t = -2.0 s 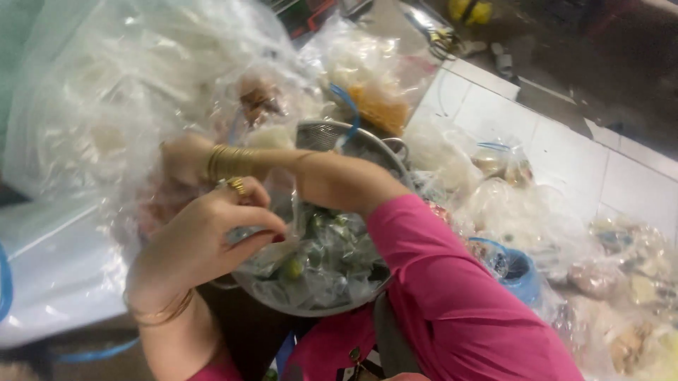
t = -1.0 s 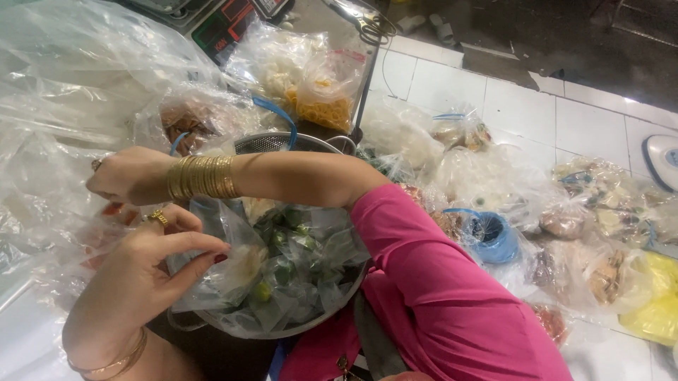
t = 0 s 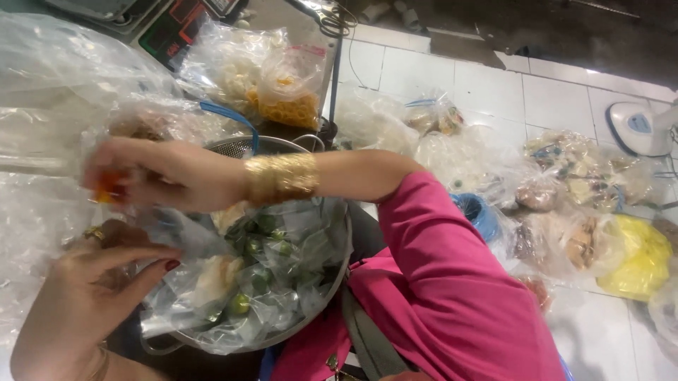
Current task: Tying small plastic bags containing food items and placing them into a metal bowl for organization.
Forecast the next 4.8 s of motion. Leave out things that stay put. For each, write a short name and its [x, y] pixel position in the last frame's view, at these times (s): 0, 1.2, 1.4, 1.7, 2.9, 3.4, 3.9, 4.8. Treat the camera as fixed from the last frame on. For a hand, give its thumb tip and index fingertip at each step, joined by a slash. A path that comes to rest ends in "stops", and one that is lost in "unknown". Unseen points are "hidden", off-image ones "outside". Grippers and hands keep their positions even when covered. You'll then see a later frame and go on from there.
small clear bag of white food: [207, 273] [182, 280] [188, 276] [192, 262] [223, 241] [233, 235] [296, 214] [297, 199]
small orange sauce packet: [109, 187] [180, 273] hidden hidden hidden hidden hidden hidden
small packet with a green lime: hidden [223, 212] [211, 279] [207, 269] hidden hidden [296, 217] hidden
left hand: [165, 274]/[170, 251] [168, 233]/[162, 231] [177, 250]/[187, 233] [186, 245]/[184, 230] [214, 233]/[215, 223] [220, 227]/[213, 221] [280, 185]/[276, 174] [290, 198]/[287, 195]
right hand: [122, 196]/[95, 185] [242, 223]/[238, 224] [207, 239]/[202, 234] [209, 221]/[187, 204] [281, 84]/[283, 84] [295, 66]/[295, 76] [304, 169]/[293, 165] [309, 191]/[293, 200]

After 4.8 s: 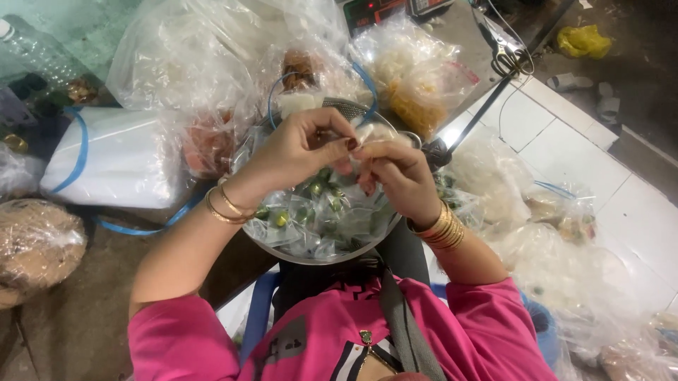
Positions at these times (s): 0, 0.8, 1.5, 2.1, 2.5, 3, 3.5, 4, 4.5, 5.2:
small clear bag of white food: [360, 157] [358, 185] [337, 206] [339, 185] [334, 153] [352, 156] [352, 157] [356, 169] stops
small clear bag of white food: hidden hidden hidden hidden hidden hidden hidden hidden [351, 20] [216, 169]
blue plastic string: [370, 87] [370, 87] [370, 87] [370, 87] [365, 80] [351, 94] [382, 94] [281, 88] stops
left hand: [354, 147]/[354, 146] [358, 183]/[376, 160] [350, 171]/[348, 164] [342, 156]/[338, 147] [350, 113]/[351, 106] [354, 104]/[350, 100] [333, 120]/[328, 113] [273, 122]/[271, 82] [227, 97]/[210, 62] [211, 177]/[200, 163]
right hand: [374, 160]/[358, 158] [370, 188]/[361, 171] [371, 184]/[357, 167] [365, 178]/[349, 171] [379, 106]/[369, 102] [368, 106]/[370, 104] [388, 113]/[381, 117] [363, 68]/[379, 57] [367, 14]/[367, 12] [247, 165]/[242, 154]

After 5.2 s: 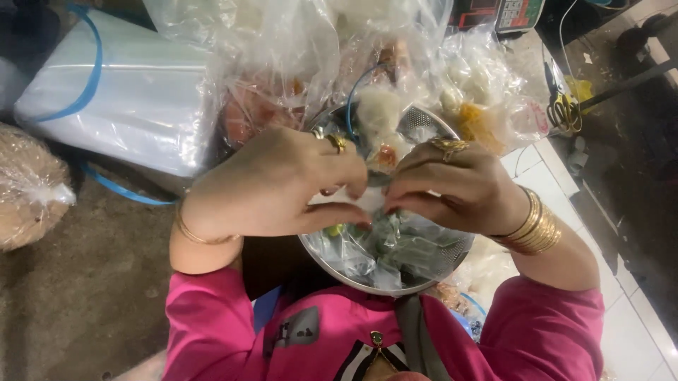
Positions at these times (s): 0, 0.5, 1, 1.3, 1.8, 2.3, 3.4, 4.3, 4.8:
small clear bag of white food: [362, 203] [299, 317] [331, 275] [400, 223] [368, 197] [346, 180] [355, 168] [397, 177] [357, 161]
small orange sauce packet: hidden hidden [311, 44] [337, 43] [378, 41] [416, 40] [405, 54] [427, 36] [395, 105]
left hand: [365, 219]/[355, 197] [234, 370]/[207, 343] [282, 315]/[283, 304] [360, 240]/[367, 244] [354, 178]/[368, 157] [341, 125]/[340, 120] [351, 150]/[359, 141] [375, 143]/[394, 130] [335, 130]/[346, 119]
right hand: [394, 204]/[394, 191] [300, 80]/[292, 82] [317, 41]/[320, 40] [399, 44]/[397, 50] [371, 74]/[378, 70] [420, 49]/[419, 46] [410, 54]/[409, 51] [434, 40]/[435, 36] [393, 119]/[403, 95]

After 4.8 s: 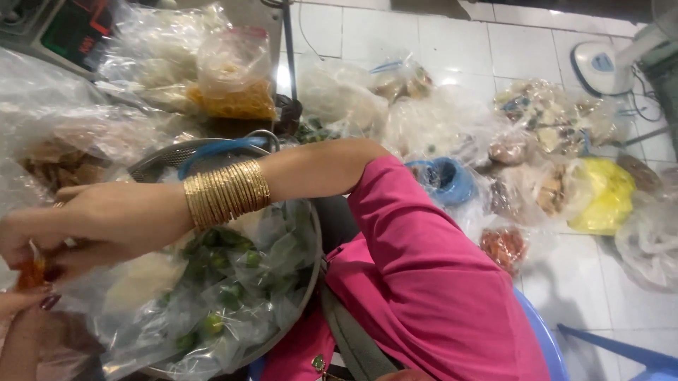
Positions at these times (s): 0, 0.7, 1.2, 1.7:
small clear bag of white food: [138, 284] [107, 286] [57, 317] [117, 297]
small orange sauce packet: [32, 273] [88, 298] [35, 343] hidden
left hand: [75, 302]/[65, 288] [25, 329]/outside [7, 310]/[15, 312] [92, 284]/[98, 277]
right hand: [58, 275]/[20, 262] [76, 279]/[58, 263] [230, 268]/[219, 261] [238, 263]/[233, 261]

